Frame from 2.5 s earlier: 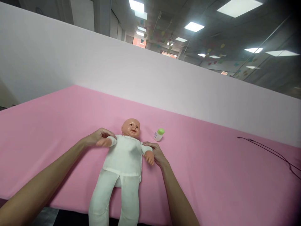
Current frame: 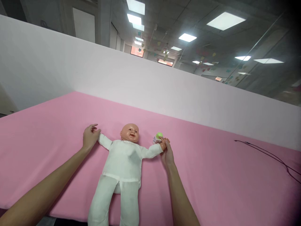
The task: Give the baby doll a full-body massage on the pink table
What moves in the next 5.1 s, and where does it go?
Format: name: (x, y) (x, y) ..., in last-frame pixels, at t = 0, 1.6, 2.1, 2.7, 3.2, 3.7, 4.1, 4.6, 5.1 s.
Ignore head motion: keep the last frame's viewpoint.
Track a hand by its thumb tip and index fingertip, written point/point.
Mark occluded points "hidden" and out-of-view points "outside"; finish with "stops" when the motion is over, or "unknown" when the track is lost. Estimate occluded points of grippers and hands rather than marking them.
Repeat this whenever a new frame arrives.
left hand: (100, 130)/(98, 125) (158, 130)/(163, 133) (128, 152)/(146, 143) (117, 179)/(131, 165) (129, 164)/(127, 148) (117, 181)/(117, 159) (128, 163)/(127, 147) (124, 185)/(124, 161) (121, 163)/(118, 147)
right hand: (164, 139)/(159, 138) (155, 145)/(158, 132) (114, 189)/(134, 152) (120, 179)/(133, 154) (124, 165)/(126, 150) (129, 181)/(134, 163) (127, 162)/(132, 148) (125, 181)/(131, 163) (128, 163)/(135, 151)

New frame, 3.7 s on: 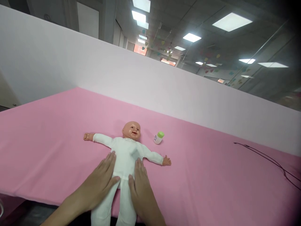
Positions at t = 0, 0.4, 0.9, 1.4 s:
left hand: (119, 176)/(119, 154) (130, 158)/(129, 144) (126, 179)/(126, 156) (123, 158)/(121, 143)
right hand: (130, 176)/(135, 160) (129, 158)/(134, 145) (126, 175)/(133, 159) (131, 159)/(137, 148)

